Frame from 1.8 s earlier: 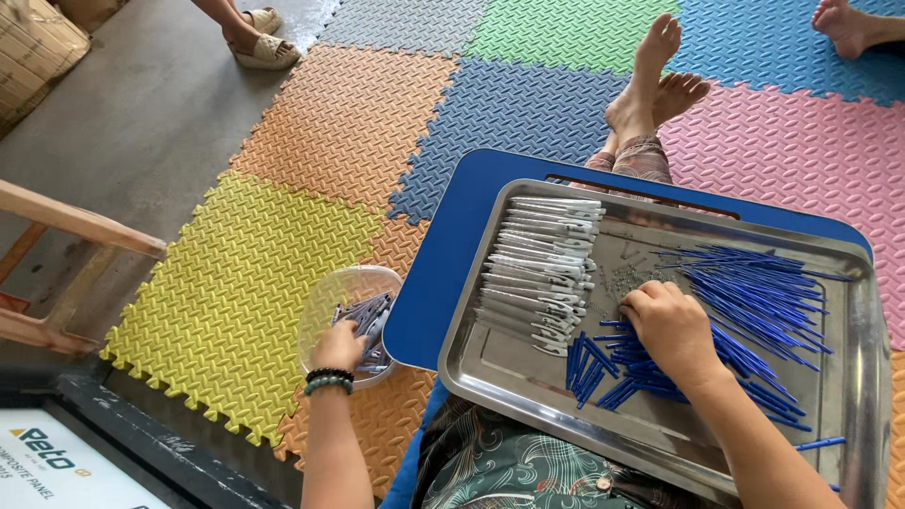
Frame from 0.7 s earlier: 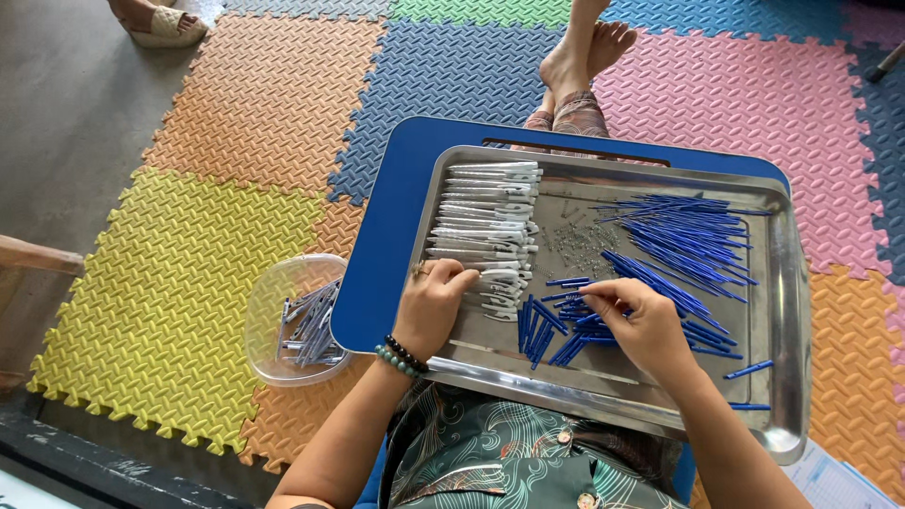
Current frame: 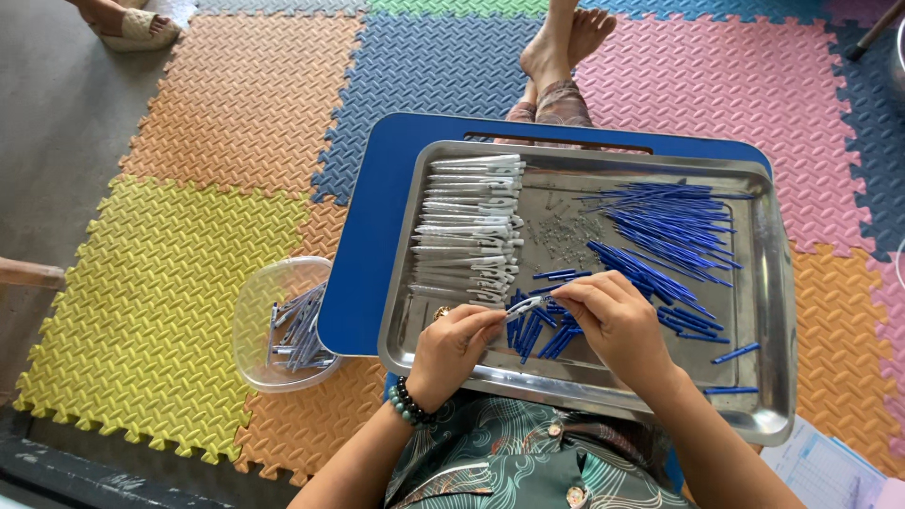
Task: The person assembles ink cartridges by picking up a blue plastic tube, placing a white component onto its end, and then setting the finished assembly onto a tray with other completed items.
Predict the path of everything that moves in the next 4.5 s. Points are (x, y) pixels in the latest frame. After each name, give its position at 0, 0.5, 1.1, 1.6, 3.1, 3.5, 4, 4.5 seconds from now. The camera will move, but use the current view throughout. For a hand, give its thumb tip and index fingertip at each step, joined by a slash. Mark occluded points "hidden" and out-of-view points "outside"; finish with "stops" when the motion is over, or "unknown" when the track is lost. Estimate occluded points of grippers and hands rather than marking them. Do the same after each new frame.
white pen barrel: (512, 312) (526, 320) (523, 324) (522, 328) (531, 341) (519, 330) stops
thin blue ink refill: hidden hidden hidden (652, 274) (579, 307) hidden hidden hidden
short blue plastic tube: hidden hidden hidden hidden hidden hidden (713, 342) (557, 309)
left hand: (500, 327)/(507, 317) (512, 337)/(522, 328) (518, 343)/(521, 327) (520, 350)/(521, 337) (523, 353)/(530, 339) (518, 350)/(520, 333) stops
right hand: (561, 296)/(559, 295) (567, 307)/(560, 304) (593, 309)/(583, 272) (664, 282)/(668, 280) (590, 293)/(600, 283) (711, 336)/(706, 316) (705, 350)/(705, 333) (578, 320)/(570, 307)

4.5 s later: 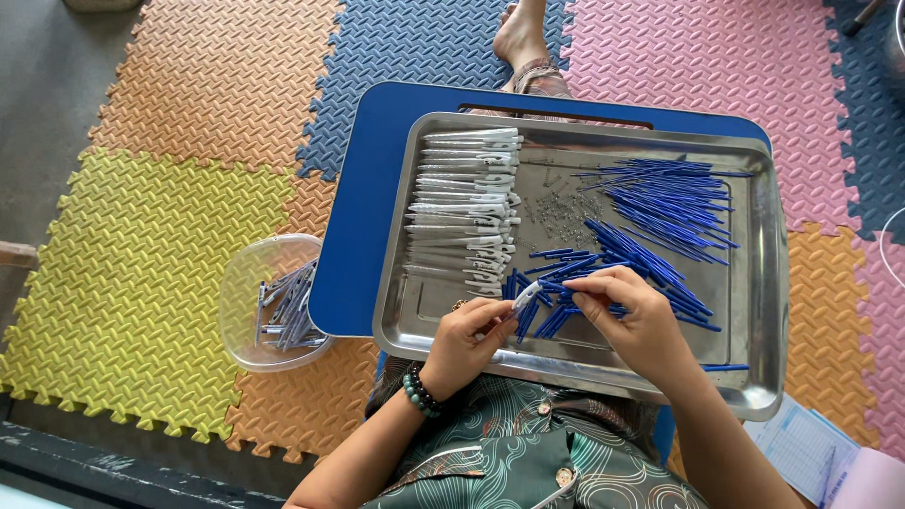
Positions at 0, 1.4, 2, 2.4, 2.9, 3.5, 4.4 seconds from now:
white pen barrel: (518, 303) (524, 304) (525, 305) (525, 307) (526, 309) (477, 285) hidden
left hand: (516, 323)/(517, 304) (513, 323)/(521, 306) (513, 322)/(520, 306) (513, 324)/(520, 307) (513, 326)/(518, 311) (471, 307)/(479, 295) (450, 281)/(456, 274)
right hand: (578, 297)/(570, 285) (579, 270)/(570, 267) (560, 284)/(560, 294) (557, 281)/(560, 298) (553, 276)/(567, 313) (562, 256)/(564, 259) (561, 256)/(559, 251)

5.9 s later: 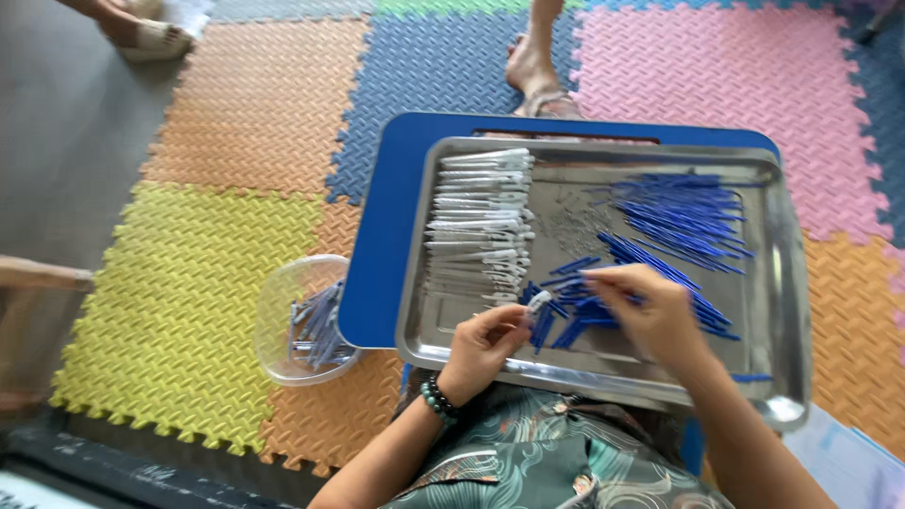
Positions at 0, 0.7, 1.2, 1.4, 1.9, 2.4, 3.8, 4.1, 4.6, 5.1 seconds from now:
white pen barrel: (530, 308) (522, 308) (511, 314) (516, 316) (518, 318) (507, 304) (533, 318) stops
thin blue ink refill: hidden (673, 276) (638, 277) (593, 279) (559, 275) hidden hidden hidden hidden hidden
short blue plastic tube: hidden hidden hidden hidden hidden (557, 295) (584, 283) (572, 285) (555, 289) (553, 295)
left hand: (531, 332)/(530, 309) (514, 332)/(520, 316) (509, 340)/(509, 320) (512, 343)/(515, 325) (519, 340)/(516, 323) (514, 329)/(509, 309) (527, 341)/(528, 319) stops
right hand: (593, 286)/(585, 277) (696, 289)/(698, 286) (680, 263)/(686, 272) (614, 261)/(620, 266) (577, 246)/(583, 248) (555, 298)/(555, 291) (575, 293)/(590, 260) (570, 288)/(588, 265) (563, 284)/(561, 278) (556, 291)/(555, 294)

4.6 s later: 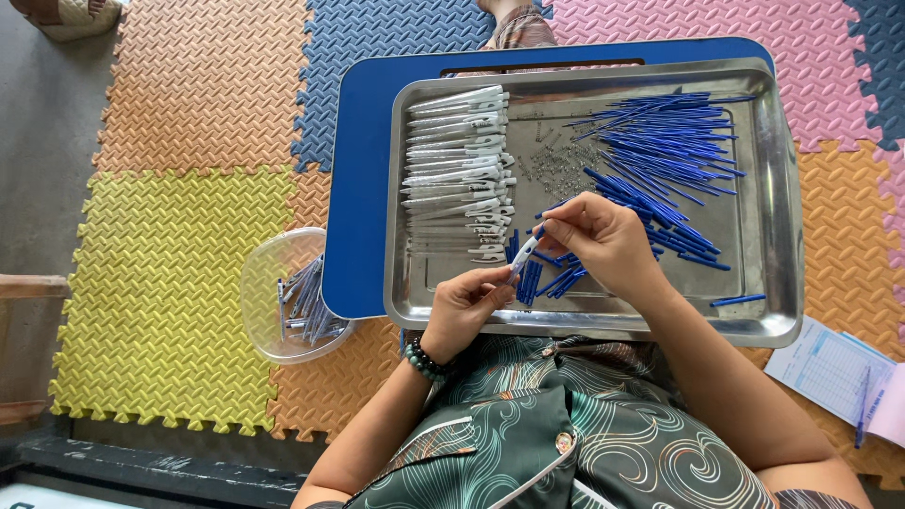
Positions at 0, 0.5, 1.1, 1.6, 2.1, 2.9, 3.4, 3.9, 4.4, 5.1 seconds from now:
white pen barrel: (519, 260) (520, 259) (493, 251) (269, 295) hidden hidden hidden hidden hidden hidden
white pen barrel: hidden hidden hidden hidden (465, 254) (504, 252) (507, 254) (517, 262) (483, 255) (505, 258)
left hand: (513, 289)/(512, 267) (512, 286)/(512, 267) (490, 278)/(493, 258) (278, 300)/(269, 287) (449, 264)/(452, 254) (490, 278)/(496, 260) (493, 280)/(502, 263) (498, 286)/(508, 270) (479, 280)/(489, 257) (493, 281)/(502, 261)
right hand: (549, 224)/(545, 219) (542, 233)/(541, 237) (557, 199)/(554, 199) (555, 200)/(561, 190) (564, 197)/(565, 187) (554, 224)/(553, 176) (526, 223)/(532, 209) (534, 240)/(530, 232) (682, 235)/(686, 232) (660, 218)/(667, 216)

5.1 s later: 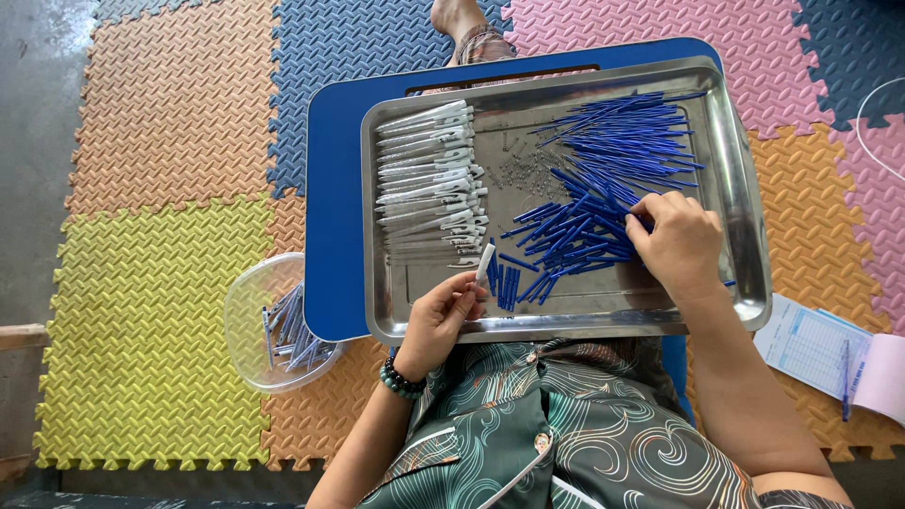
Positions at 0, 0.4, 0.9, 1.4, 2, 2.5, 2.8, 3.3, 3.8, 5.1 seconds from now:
white pen barrel: (482, 270) (482, 269) (478, 268) (486, 273) (481, 274) (475, 268) (485, 272) (484, 271) (484, 266) (228, 267)
thin blue ink refill: hidden (614, 197) (589, 199) (544, 240) hidden hidden hidden hidden hidden hidden
short blue plastic tube: hidden hidden hidden hidden hidden (501, 233) (507, 225) (505, 233) (500, 239) (226, 238)
left hand: (472, 294)/(480, 274) (470, 294)/(479, 274) (469, 293)/(477, 271) (473, 296)/(482, 275) (469, 295)/(480, 274) (468, 293)/(475, 271) (473, 297)/(482, 274) (471, 297)/(480, 276) (466, 296)/(475, 274) (230, 296)/(225, 282)
right hand: (629, 218)/(636, 215) (629, 206)/(633, 203) (614, 202)/(611, 203) (585, 227)/(585, 227) (516, 224)/(509, 216) (508, 249)/(504, 236) (505, 228)/(510, 200) (503, 236)/(511, 221) (502, 238)/(499, 234) (503, 233)/(511, 230)

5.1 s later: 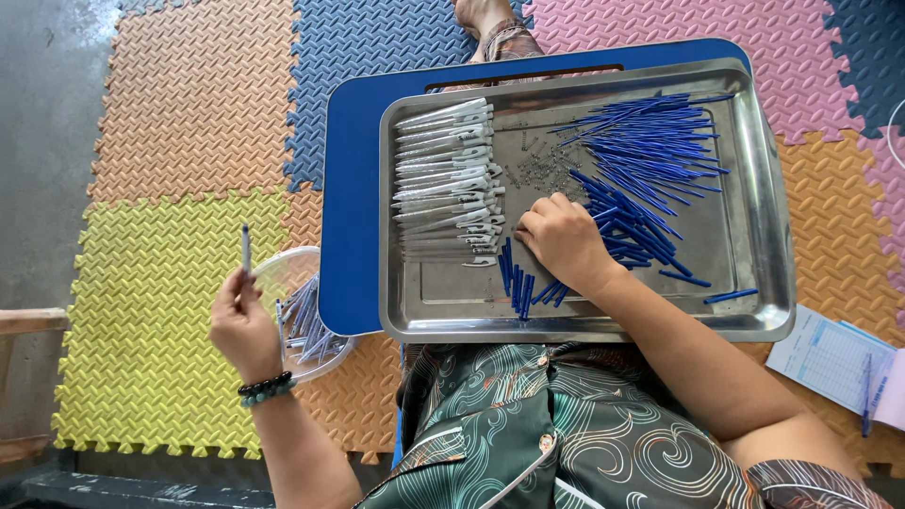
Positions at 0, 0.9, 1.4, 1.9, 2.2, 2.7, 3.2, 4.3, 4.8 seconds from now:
white pen barrel: (460, 262) (466, 259) (526, 291) (525, 295) (525, 298) (512, 299) (491, 282) stops
left hand: (247, 287)/(243, 272) (460, 258)/(468, 250) (512, 299)/(519, 292) (512, 302)/(521, 295) (515, 304)/(521, 295) (515, 305)/(521, 298) (497, 296)/(501, 281) stops
right hand: (519, 233)/(527, 230) (544, 280)/(535, 272) (565, 270)/(568, 261) (561, 281)/(561, 267) (562, 284)/(559, 272) (571, 296)/(567, 275) (597, 234)/(605, 217) (544, 195)/(537, 192) (555, 196)/(537, 186)

